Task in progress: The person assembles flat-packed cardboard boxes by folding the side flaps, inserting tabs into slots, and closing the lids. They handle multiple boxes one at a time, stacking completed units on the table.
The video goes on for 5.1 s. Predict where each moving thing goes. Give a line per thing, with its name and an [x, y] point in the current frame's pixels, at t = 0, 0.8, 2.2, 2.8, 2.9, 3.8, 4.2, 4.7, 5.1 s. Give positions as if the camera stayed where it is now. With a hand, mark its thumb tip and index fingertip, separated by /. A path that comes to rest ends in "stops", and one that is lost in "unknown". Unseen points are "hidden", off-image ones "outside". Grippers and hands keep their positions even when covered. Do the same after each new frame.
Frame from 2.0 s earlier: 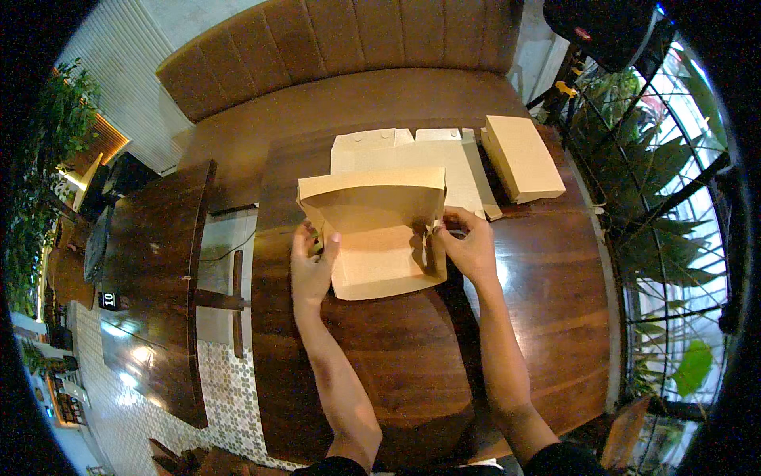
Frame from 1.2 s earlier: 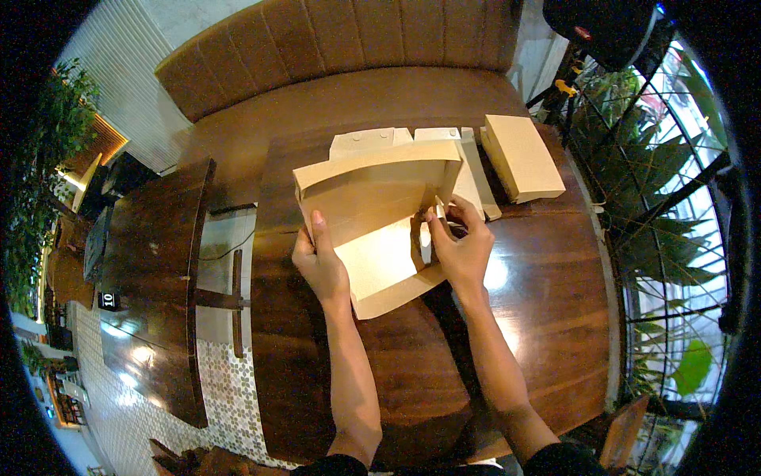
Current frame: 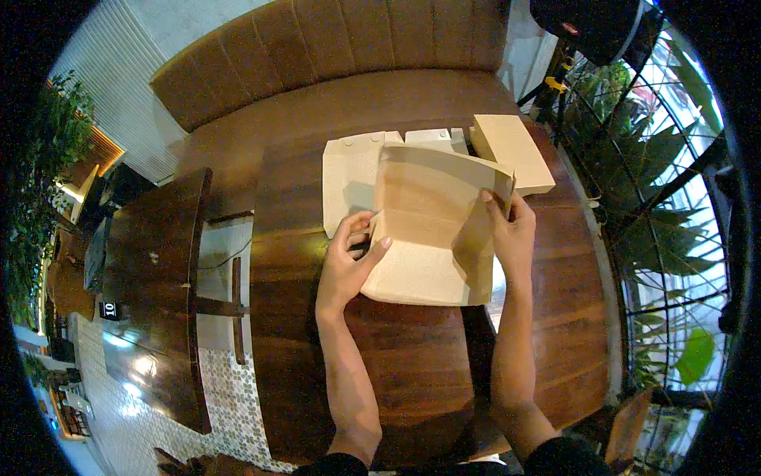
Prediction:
brown cardboard box with hinged lid: [438, 228] [453, 221] [454, 244] [457, 245] [456, 246] [452, 218] [468, 224] [470, 354] [463, 356]
left hand: [382, 230]/[369, 218] [393, 243]/[388, 223] [391, 242]/[388, 240] [396, 235]/[401, 243] [398, 236]/[402, 245] [401, 227]/[400, 240] [404, 232]/[406, 244] [402, 358]/[407, 360] [401, 370]/[403, 368]
right hand: [481, 199]/[486, 191] [442, 233]/[438, 208] [413, 241]/[410, 228] [412, 240]/[412, 228] [411, 241]/[410, 228] [411, 233]/[410, 225] [414, 243]/[419, 233] [415, 363]/[416, 350] [414, 365]/[411, 354]

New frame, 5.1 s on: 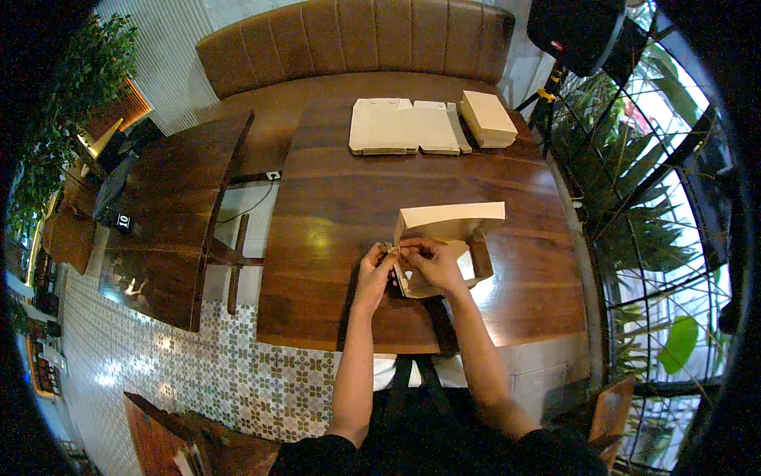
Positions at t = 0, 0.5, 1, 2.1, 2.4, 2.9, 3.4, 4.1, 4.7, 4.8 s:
brown cardboard box with hinged lid: [447, 245] [445, 241] [441, 232] [438, 226] [437, 223] [436, 222] [446, 231] [424, 235] stops
left hand: [395, 248]/[396, 252] [396, 249]/[397, 250] [392, 248]/[392, 258] [390, 246]/[392, 247] [393, 244]/[392, 251] [397, 246]/[390, 249] [392, 242]/[387, 243] [382, 240]/[375, 249] [389, 236]/[377, 238] [391, 231]/[379, 231]
right hand: [405, 252]/[403, 246] [403, 252]/[402, 251] [400, 249]/[403, 244] [399, 248]/[400, 244] [401, 247]/[401, 249] [405, 246]/[407, 249] [417, 249]/[418, 245] [473, 241]/[474, 237] [468, 233]/[475, 234] [470, 227]/[474, 227]

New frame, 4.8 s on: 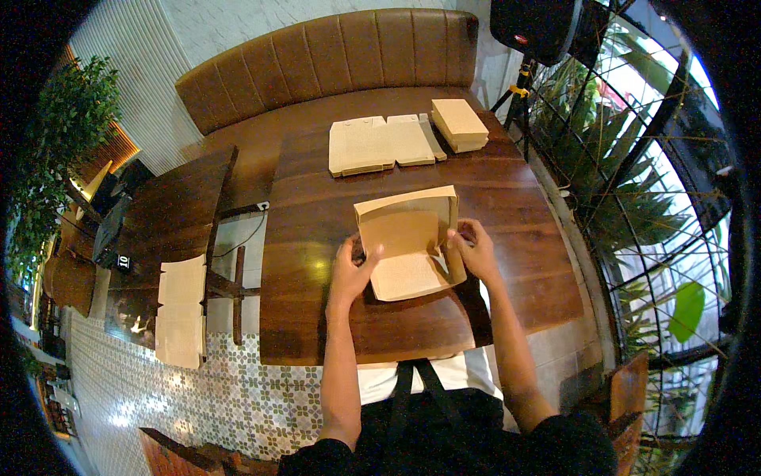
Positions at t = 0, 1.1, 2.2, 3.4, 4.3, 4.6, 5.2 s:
brown cardboard box with hinged lid: [410, 244] [412, 256] [410, 245] [405, 248] [424, 261] [423, 256] [420, 273]
left hand: [376, 246]/[365, 247] [359, 259]/[364, 241] [387, 270]/[377, 263] [375, 271]/[368, 263] [411, 328]/[405, 289] [392, 308]/[350, 242] [412, 303]/[394, 261]
right hand: [452, 231]/[457, 231] [449, 242]/[445, 227] [458, 250]/[457, 243] [454, 255]/[452, 249] [456, 245]/[459, 221] [440, 284]/[434, 232] [414, 303]/[406, 272]

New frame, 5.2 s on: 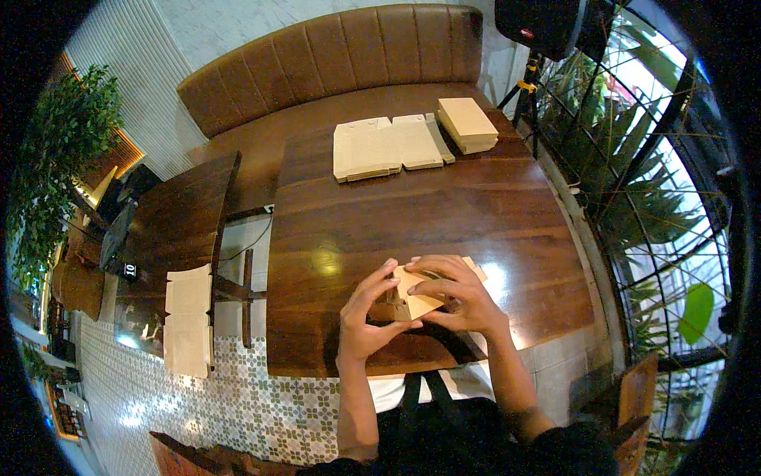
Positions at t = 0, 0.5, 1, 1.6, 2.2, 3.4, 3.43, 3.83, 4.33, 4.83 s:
brown cardboard box with hinged lid: [428, 289] [427, 293] [426, 293] [427, 294] [421, 292] [412, 267] [413, 268] [412, 260] [398, 264] [398, 265]
left hand: [419, 319]/[401, 278] [412, 326]/[412, 284] [410, 323]/[408, 288] [418, 323]/[407, 293] [414, 309]/[399, 273] [382, 275]/[366, 249] [382, 274]/[366, 249] [412, 287]/[398, 255] [359, 275]/[347, 259] [357, 272]/[346, 251]
right hand: [422, 319]/[413, 288] [428, 322]/[417, 298] [425, 320]/[416, 295] [423, 320]/[417, 295] [422, 309]/[421, 266] [442, 244]/[446, 226] [444, 244]/[448, 227] [419, 275]/[413, 247] [445, 252]/[441, 234] [437, 251]/[439, 231]

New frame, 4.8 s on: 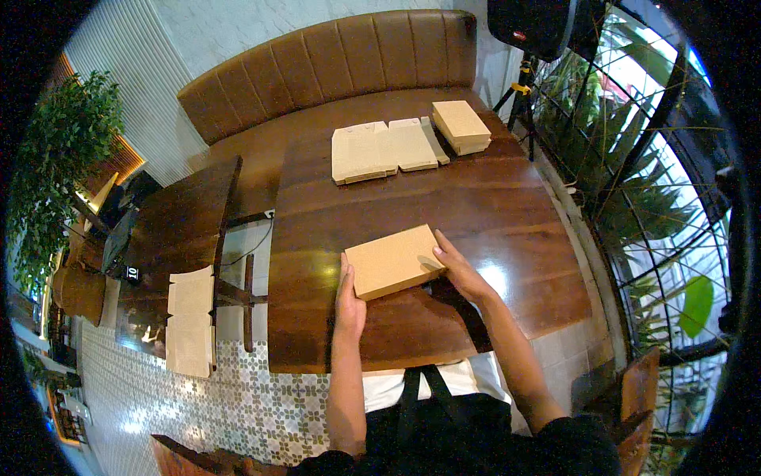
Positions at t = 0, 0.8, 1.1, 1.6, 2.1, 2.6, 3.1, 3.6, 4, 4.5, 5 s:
brown cardboard box with hinged lid: [395, 262] [401, 258] [403, 255] [399, 253] [404, 251] [481, 126] [469, 116] stops
left hand: [356, 269]/[344, 250] [362, 262]/[353, 261] [371, 264]/[356, 248] [365, 263]/[347, 244] [357, 254]/[358, 243] [384, 238]/[386, 227] [385, 237]/[390, 231] [383, 234]/[391, 232] stops
right hand: [433, 247]/[434, 229] [447, 246]/[447, 236] [453, 244]/[455, 222] [423, 257]/[446, 224] [439, 246]/[449, 230] [491, 138]/[505, 139] [478, 121]/[499, 125] [400, 180]/[396, 169] [378, 181]/[374, 178] [377, 171]/[376, 167] [358, 177]/[358, 173]

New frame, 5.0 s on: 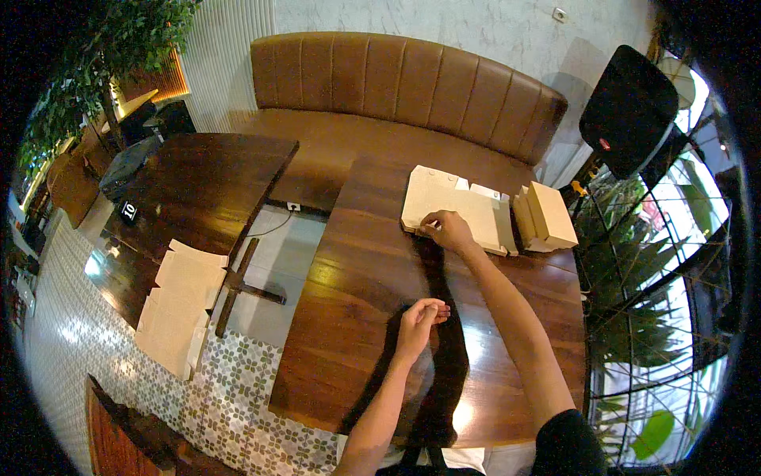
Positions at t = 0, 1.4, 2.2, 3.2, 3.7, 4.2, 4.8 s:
flat cardboard box blank: [458, 211] [462, 204] [460, 210] [460, 209] [465, 203] [498, 170] [468, 326]
left hand: [435, 304]/[444, 304] [435, 304]/[442, 302] [438, 264]/[429, 241] [436, 263]/[428, 235] [438, 264]/[431, 240] [433, 259]/[426, 238] [419, 319]/[420, 290]
right hand: [425, 229]/[426, 224] [442, 208]/[443, 204] [430, 231]/[435, 224] [442, 225]/[444, 218] [473, 199]/[472, 199] [532, 182]/[529, 180] [498, 383]/[496, 377]

